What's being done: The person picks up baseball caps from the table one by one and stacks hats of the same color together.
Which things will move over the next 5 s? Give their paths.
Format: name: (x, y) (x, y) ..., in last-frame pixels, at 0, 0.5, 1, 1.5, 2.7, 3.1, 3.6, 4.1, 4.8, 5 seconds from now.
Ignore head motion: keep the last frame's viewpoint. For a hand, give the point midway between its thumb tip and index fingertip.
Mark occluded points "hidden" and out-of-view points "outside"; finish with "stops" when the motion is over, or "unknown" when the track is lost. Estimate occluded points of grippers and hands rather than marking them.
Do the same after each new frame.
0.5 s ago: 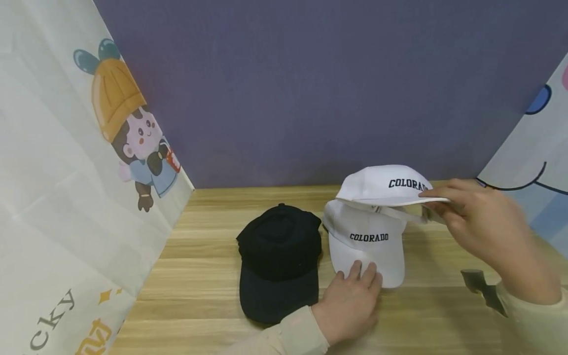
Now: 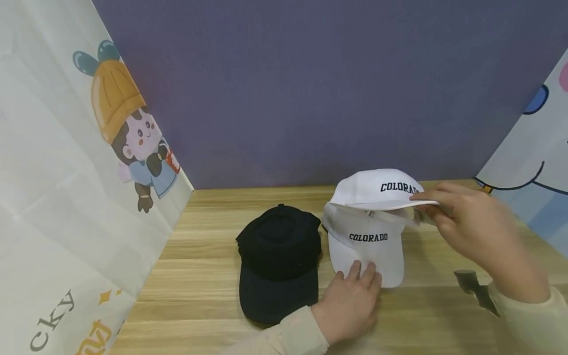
white Colorado baseball cap: (380, 192) (371, 201) (368, 205) (364, 213) (363, 223) (364, 224) (364, 227) stops
right hand: (423, 205) (411, 213) (404, 218) (394, 229) (387, 252) (387, 255) (387, 259) (388, 262) (383, 263) (385, 266)

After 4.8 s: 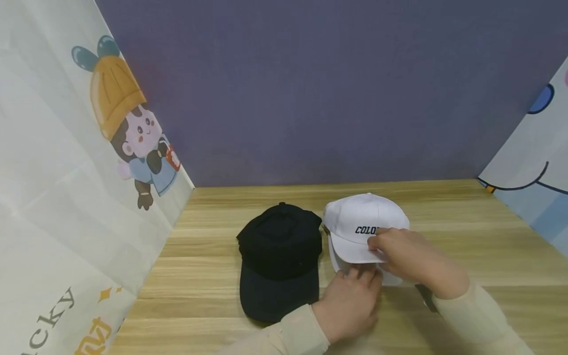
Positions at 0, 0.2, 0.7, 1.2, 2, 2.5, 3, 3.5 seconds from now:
white Colorado baseball cap: (366, 228) (366, 229) (366, 229) (366, 231) (366, 240) stops
left hand: (382, 298) (383, 298) (381, 301) (386, 316) (384, 343) (380, 317) (370, 272) (337, 229)
right hand: (384, 263) (386, 266) (386, 269) (386, 273) (372, 273) (372, 271) (364, 250) (362, 224)

